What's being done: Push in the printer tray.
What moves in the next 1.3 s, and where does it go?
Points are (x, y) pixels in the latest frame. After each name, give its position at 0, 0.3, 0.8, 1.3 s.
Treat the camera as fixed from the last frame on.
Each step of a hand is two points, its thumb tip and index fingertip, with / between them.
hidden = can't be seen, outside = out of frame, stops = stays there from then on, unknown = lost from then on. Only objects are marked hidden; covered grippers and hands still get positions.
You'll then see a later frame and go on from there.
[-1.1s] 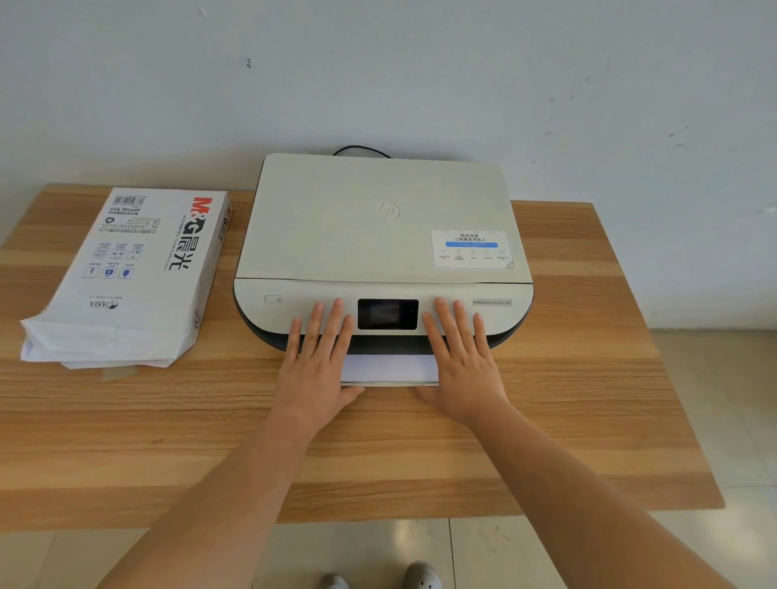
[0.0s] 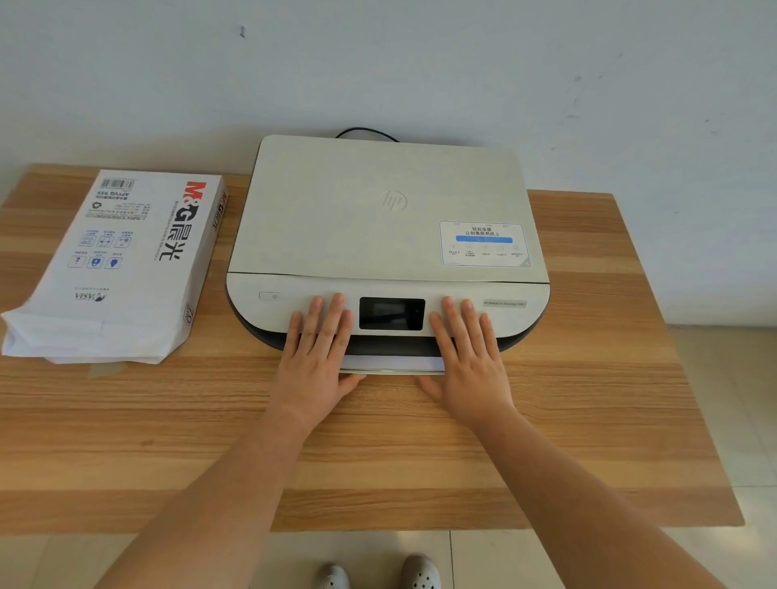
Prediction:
right hand: (422, 372)/(440, 311) (422, 367)/(439, 311) (421, 359)/(439, 308) (422, 356)/(438, 311)

